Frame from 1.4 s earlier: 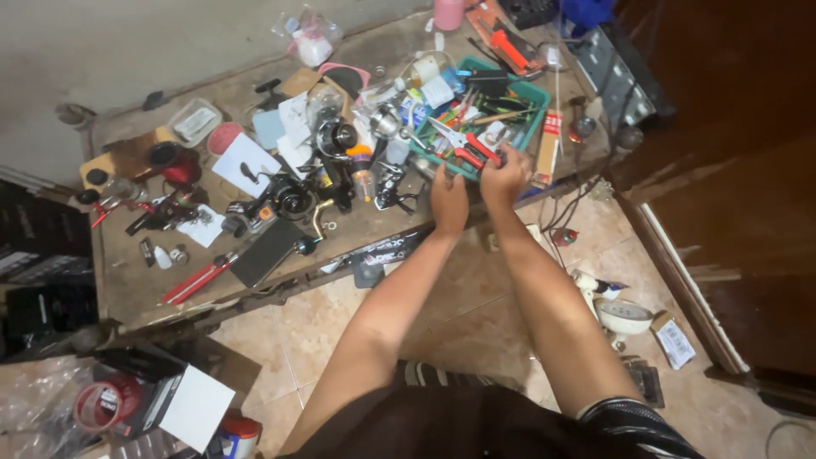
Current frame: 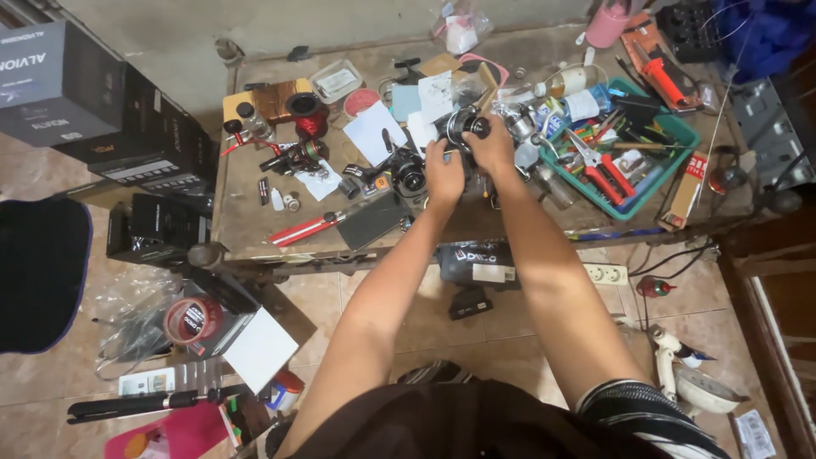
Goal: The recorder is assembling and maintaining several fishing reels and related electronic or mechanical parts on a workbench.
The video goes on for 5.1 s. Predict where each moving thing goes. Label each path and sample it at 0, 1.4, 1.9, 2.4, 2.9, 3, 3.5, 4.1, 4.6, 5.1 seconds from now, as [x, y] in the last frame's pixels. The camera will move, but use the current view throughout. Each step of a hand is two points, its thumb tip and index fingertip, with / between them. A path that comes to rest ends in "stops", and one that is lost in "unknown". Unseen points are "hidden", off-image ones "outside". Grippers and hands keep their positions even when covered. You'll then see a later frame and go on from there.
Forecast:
black and silver spinning reel: [465, 128] [711, 259] [646, 321] [612, 327] [598, 322] [599, 320] [638, 339] [616, 322] stops
small black fishing reel: [525, 178] [525, 178] [525, 178] [525, 178] [525, 178] [525, 178] [525, 178] [525, 178] [525, 178] [515, 143]
left hand: [455, 151]/[443, 140] [655, 274]/[647, 245] [613, 321]/[604, 307] [574, 322]/[575, 313] [590, 311]/[596, 322] [593, 314]/[599, 323] [601, 336]/[599, 322] [627, 312]/[637, 301] [627, 222]/[620, 202] [513, 138]/[511, 125]
right hand: [465, 134]/[485, 117] [718, 274]/[752, 271] [650, 333]/[671, 331] [617, 334]/[637, 329] [598, 332]/[622, 332] [604, 333]/[627, 330] [642, 347]/[666, 350] [638, 343]/[645, 336] [640, 231]/[647, 218] [517, 152]/[527, 142]

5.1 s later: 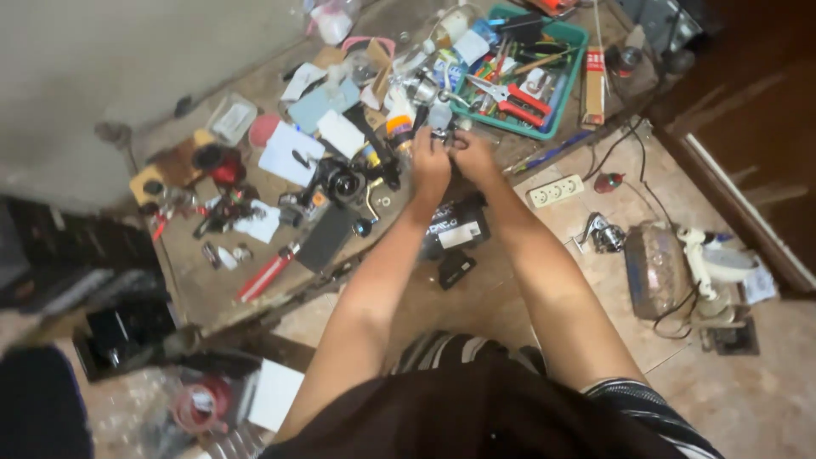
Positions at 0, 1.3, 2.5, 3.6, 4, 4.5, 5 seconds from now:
small black fishing reel: [442, 138] [584, 220] [615, 268] [585, 287] [583, 264] [580, 235] [580, 235]
black and gold spinning reel: [377, 161] [377, 161] [377, 161] [377, 161] [377, 161] [377, 161] [381, 132]
left hand: [436, 140]/[429, 127] [572, 228]/[564, 209] [596, 274]/[590, 261] [565, 262]/[562, 251] [538, 247]/[528, 227] [455, 215]/[447, 195] [365, 181]/[358, 168]
right hand: [447, 148]/[452, 132] [601, 219]/[612, 200] [636, 270]/[649, 264] [610, 278]/[624, 275] [583, 231]/[599, 219] [482, 199]/[494, 177] [379, 178]/[382, 165]

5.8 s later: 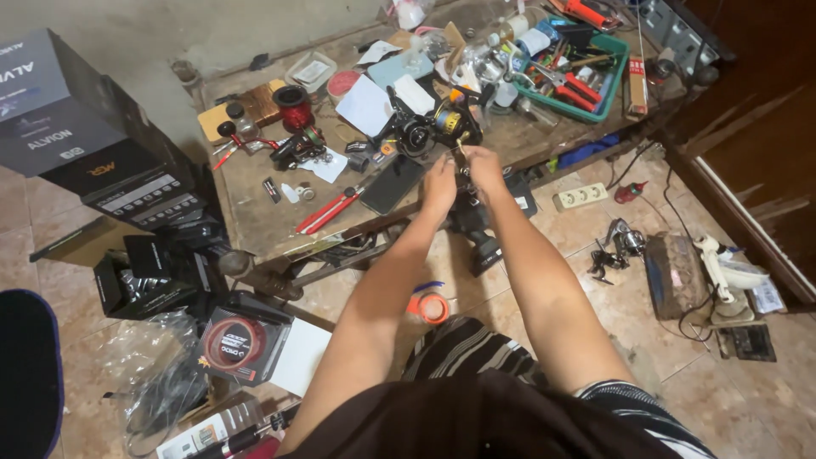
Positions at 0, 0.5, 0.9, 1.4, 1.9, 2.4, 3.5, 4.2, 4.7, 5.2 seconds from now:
black and gold spinning reel: [454, 122] [509, 105] [542, 79] [577, 78] [561, 111] [606, 131] [676, 215] [672, 268] [633, 278] [621, 265]
left hand: [449, 160]/[445, 153] [442, 165]/[432, 157] [443, 142]/[429, 132] [441, 81]/[447, 74] [438, 188]/[441, 180] [511, 197]/[512, 188] [571, 208]/[572, 195] [548, 225]/[550, 210] [552, 257]/[547, 248] [558, 264]/[555, 256]
right hand: [466, 151]/[458, 149] [513, 135]/[508, 132] [545, 120]/[537, 111] [576, 122]/[569, 113] [572, 153]/[563, 146] [605, 171]/[596, 162] [641, 262]/[637, 250] [640, 304]/[636, 298] [607, 315]/[604, 306] [591, 310]/[591, 300]

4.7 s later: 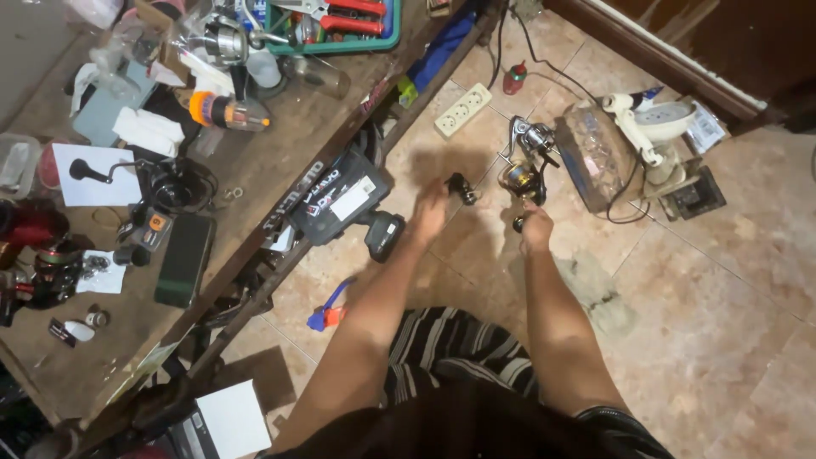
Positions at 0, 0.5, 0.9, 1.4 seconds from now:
black and gold spinning reel: [523, 180] [512, 171] [501, 172] hidden
left hand: [443, 189]/[440, 178] [452, 194]/[450, 182] [454, 197]/[452, 185] [441, 168]/[438, 151]
right hand: [528, 209]/[523, 201] [515, 207]/[512, 197] [517, 205]/[513, 201] [490, 111]/[498, 93]

